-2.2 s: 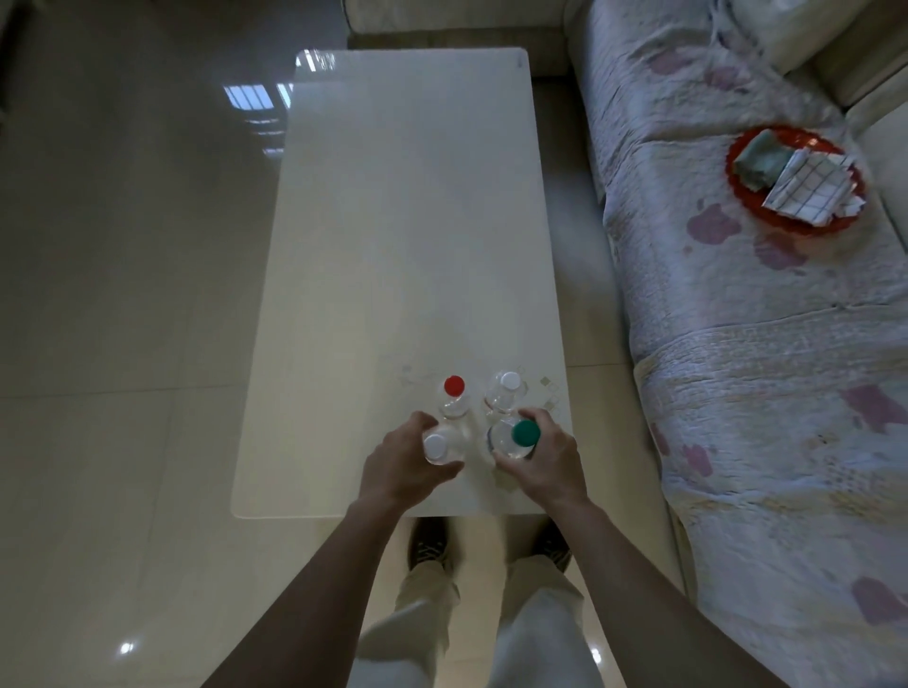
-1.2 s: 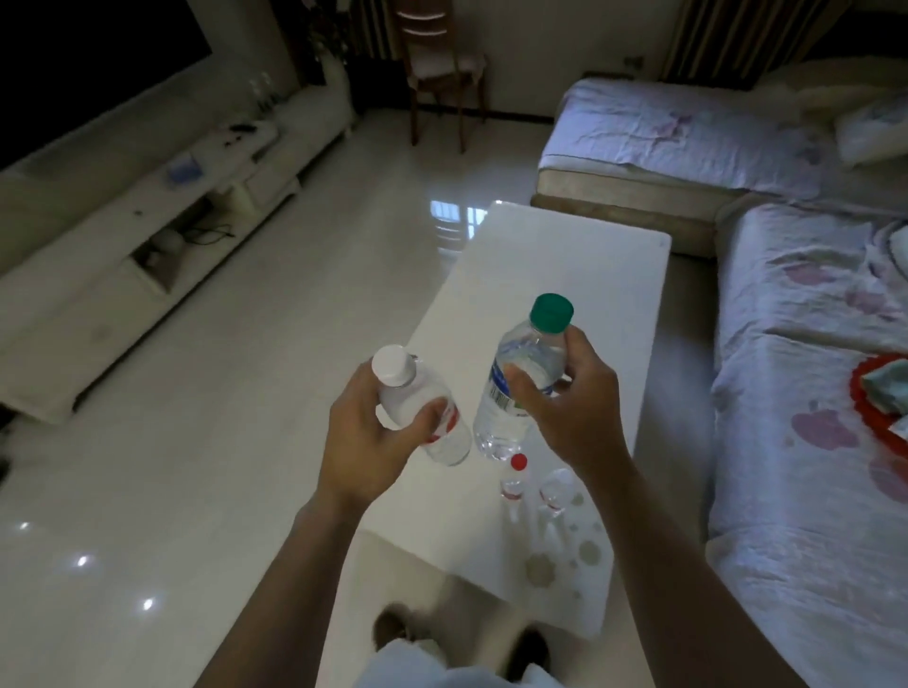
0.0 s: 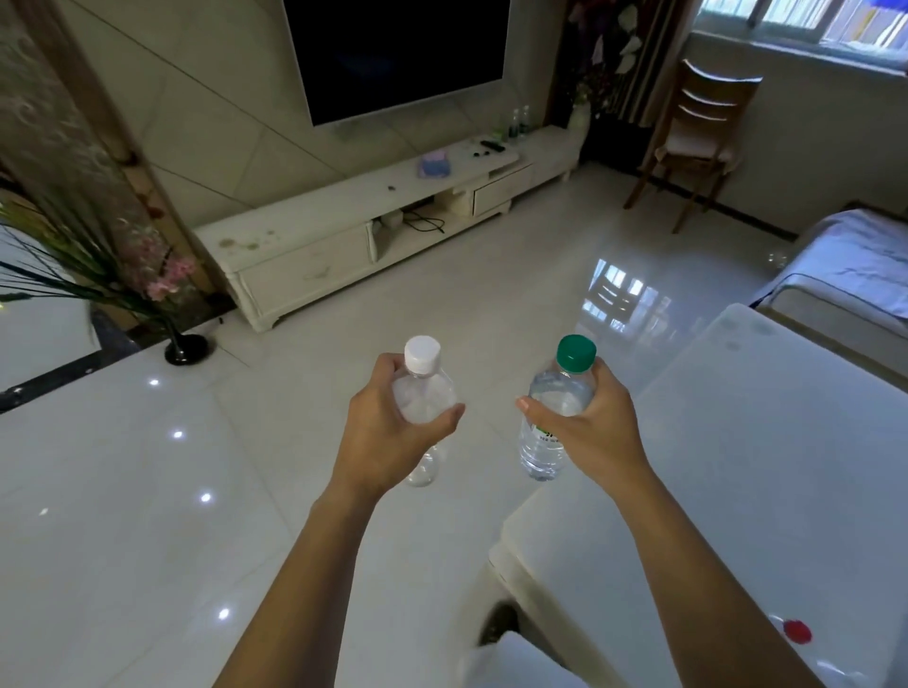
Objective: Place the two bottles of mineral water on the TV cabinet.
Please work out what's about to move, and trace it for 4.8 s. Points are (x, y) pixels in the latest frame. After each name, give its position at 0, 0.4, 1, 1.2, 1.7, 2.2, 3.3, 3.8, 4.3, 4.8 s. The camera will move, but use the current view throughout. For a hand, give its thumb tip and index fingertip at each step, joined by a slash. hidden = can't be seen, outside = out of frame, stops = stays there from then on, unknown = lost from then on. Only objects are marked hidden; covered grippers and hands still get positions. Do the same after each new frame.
small clear bottle with white cap: (423, 409) (406, 292) (424, 233) (410, 198) (405, 135) (457, 104) (491, 59) (528, 58) (565, 48) (575, 30)
water bottle with green cap: (556, 409) (494, 286) (489, 240) (471, 206) (456, 151) (500, 121) (523, 68) (557, 71) (594, 61) (602, 40)
left hand: (460, 407)/(420, 368) (441, 290)/(404, 259) (448, 235)/(422, 212) (433, 199)/(411, 178) (424, 140)/(408, 120) (474, 106)/(460, 96) (501, 62)/(492, 54) (537, 60)/(529, 55) (575, 51)/(567, 44) (586, 29)/(577, 27)
right hand: (519, 403)/(550, 368) (464, 280)/(490, 259) (463, 233)/(486, 221) (448, 200)/(469, 190) (439, 146)/(456, 137) (483, 115)/(501, 110) (511, 62)/(525, 62) (545, 66)/(559, 64) (583, 56)/(596, 55) (592, 38)/(603, 35)

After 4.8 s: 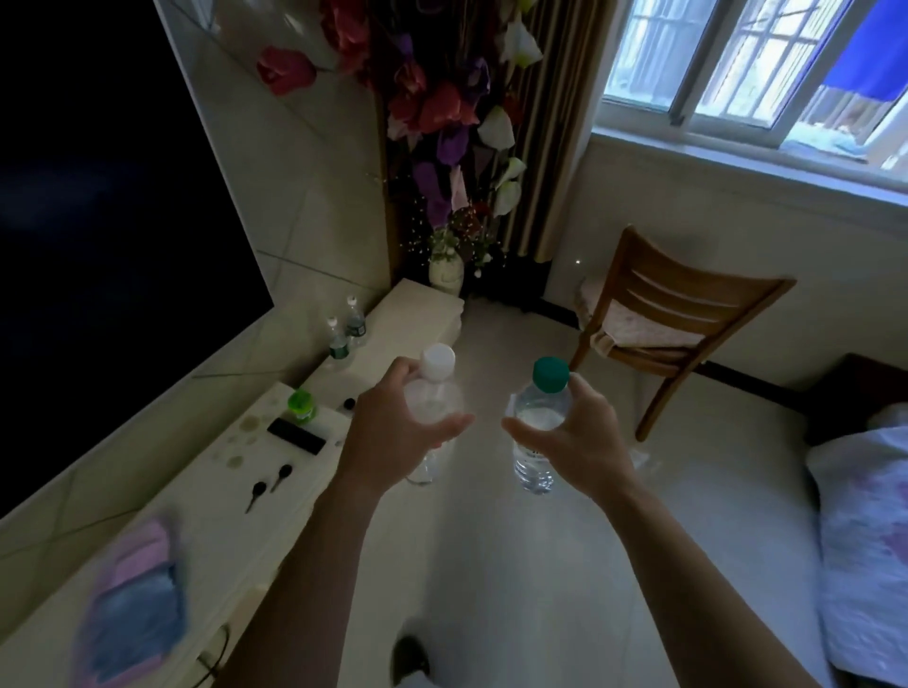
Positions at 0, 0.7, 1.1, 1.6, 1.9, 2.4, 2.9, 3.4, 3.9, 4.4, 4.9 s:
small clear bottle with white cap: (430, 409) (464, 286) (465, 259) (391, 248) (363, 248) (356, 286) (361, 320) (358, 335) stops
water bottle with green cap: (541, 424) (521, 301) (516, 253) (443, 228) (402, 221) (378, 267) (372, 301) (370, 314) (375, 325) stops
left hand: (476, 418)/(431, 378) (490, 297)/(460, 276) (488, 269)/(456, 252) (411, 246)/(377, 240) (382, 247)/(352, 243) (374, 287)/(346, 287) (375, 323)/(354, 320) (370, 339)/(351, 335) (373, 341)/(356, 338) (377, 342)/(349, 339) (340, 291)/(329, 291)
right hand: (502, 425)/(530, 386) (499, 301)/(511, 281) (497, 255)/(503, 234) (426, 230)/(434, 217) (389, 224)/(399, 211) (369, 270)/(373, 261) (369, 310)/(368, 298) (368, 322)/(365, 312) (374, 333)/(370, 323) (373, 333)/(369, 321) (364, 270)/(363, 268)

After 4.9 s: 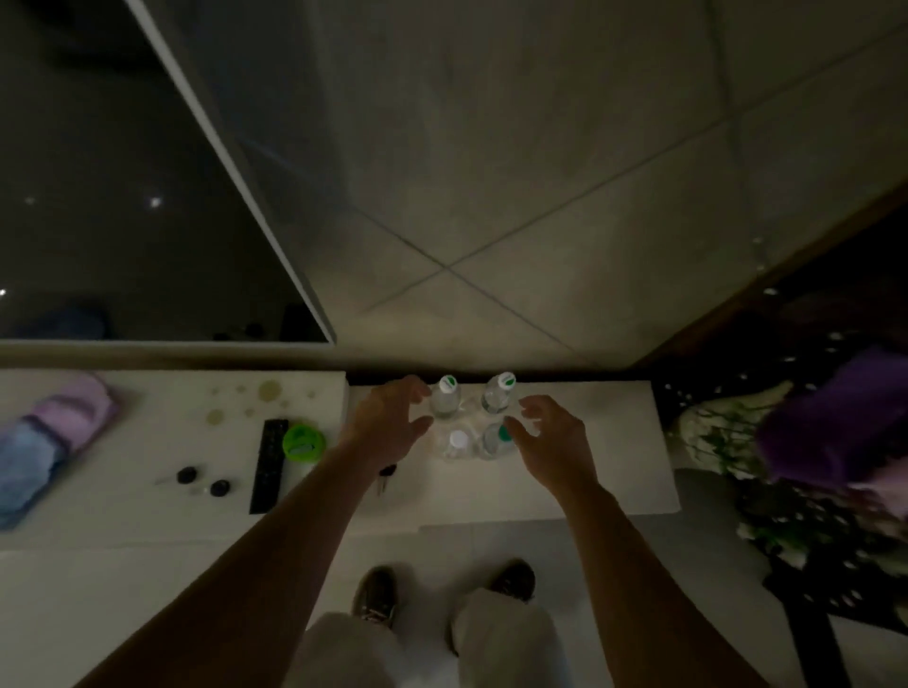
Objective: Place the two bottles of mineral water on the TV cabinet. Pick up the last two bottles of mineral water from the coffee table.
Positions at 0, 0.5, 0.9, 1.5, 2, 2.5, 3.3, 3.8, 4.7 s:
left hand: (429, 417)/(425, 393) (395, 395)/(388, 357) (358, 546)/(324, 500) unknown
right hand: (506, 421)/(521, 407) (515, 385)/(525, 359) (488, 478)/(480, 441) unknown

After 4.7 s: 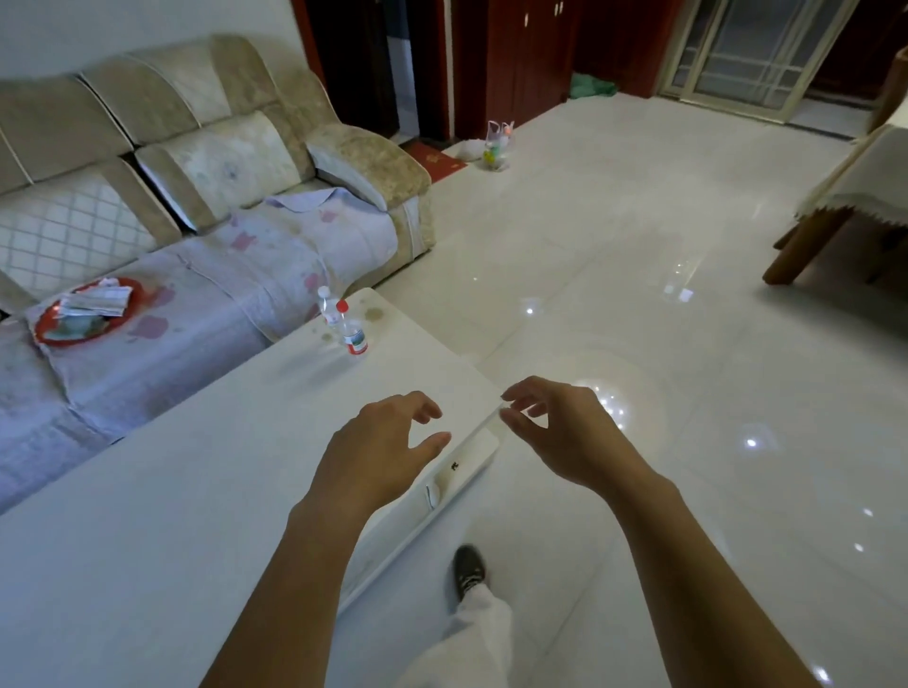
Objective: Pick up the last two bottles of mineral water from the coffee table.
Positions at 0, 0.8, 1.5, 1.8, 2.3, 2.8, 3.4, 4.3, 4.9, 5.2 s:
left hand: (450, 430)/(439, 409) (497, 242)/(485, 238) (534, 171)/(517, 175) (499, 159)/(485, 162) (435, 144)/(423, 152) (396, 136)/(385, 145) (370, 175)/(360, 188) (326, 238)/(312, 252) (352, 303)/(335, 324) (352, 307)/(336, 323)
right hand: (503, 412)/(503, 399) (539, 220)/(537, 220) (553, 153)/(547, 156) (524, 144)/(519, 146) (446, 131)/(441, 134) (391, 118)/(384, 124) (352, 153)/(345, 161) (310, 227)/(294, 236) (347, 301)/(323, 312) (342, 302)/(323, 308)

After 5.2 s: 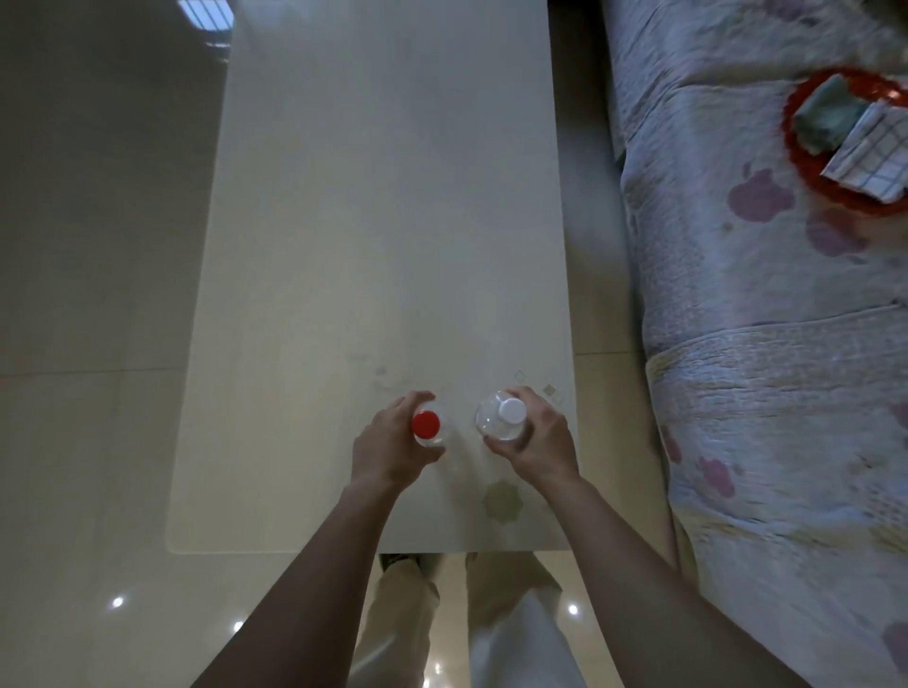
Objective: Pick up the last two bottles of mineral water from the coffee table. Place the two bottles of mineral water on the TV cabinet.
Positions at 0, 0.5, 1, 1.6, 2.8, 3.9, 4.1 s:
water bottle with red cap: (427, 427) (339, 403) hidden hidden hidden outside outside
water bottle with white cap and red label: (501, 417) (482, 390) hidden hidden hidden outside outside
left hand: (447, 447)/(434, 394) (363, 458)/(324, 361) unknown
right hand: (483, 441)/(503, 401) (438, 432)/(485, 363) unknown

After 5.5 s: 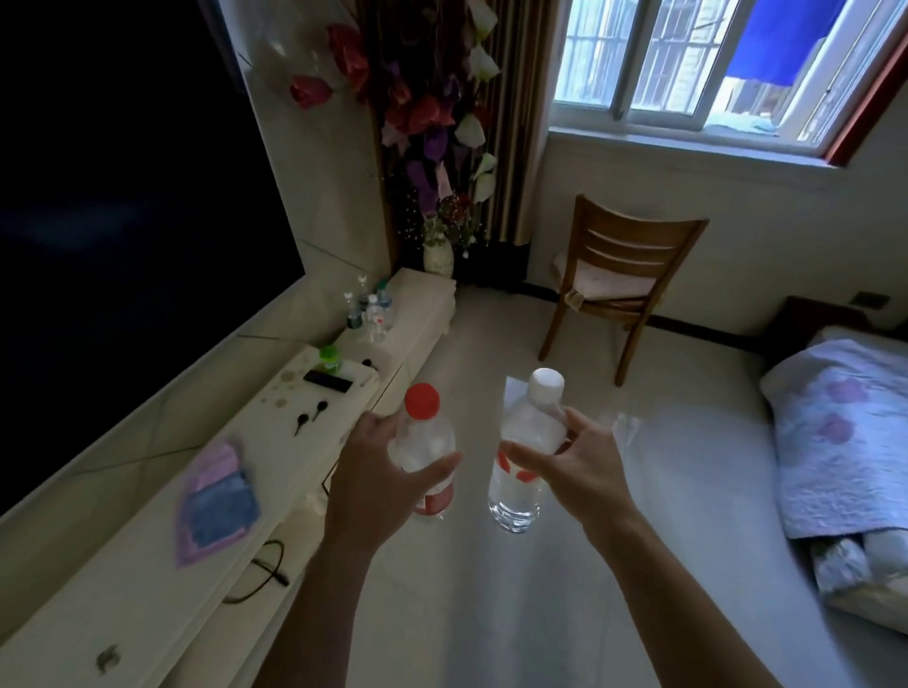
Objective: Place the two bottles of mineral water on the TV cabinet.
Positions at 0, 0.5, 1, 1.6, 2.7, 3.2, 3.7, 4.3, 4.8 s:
water bottle with red cap: (426, 451) (489, 298) (484, 248) (450, 191) (392, 180) (394, 208) (396, 245) (380, 272) (382, 278)
water bottle with white cap and red label: (528, 451) (551, 301) (536, 253) (491, 190) (415, 168) (409, 200) (411, 247) (389, 262) (391, 274)
left hand: (458, 460)/(421, 427) (516, 303)/(481, 291) (504, 248)/(479, 243) (469, 188)/(445, 190) (404, 175)/(383, 180) (407, 206)/(389, 209) (405, 242)/(390, 244) (388, 273)/(373, 272) (386, 279)/(374, 277)
right hand: (504, 457)/(528, 415) (532, 306)/(547, 281) (521, 255)/(530, 239) (481, 192)/(488, 181) (410, 170)/(407, 164) (408, 203)/(407, 197) (408, 250)/(406, 244) (390, 267)/(384, 261) (389, 278)/(386, 274)

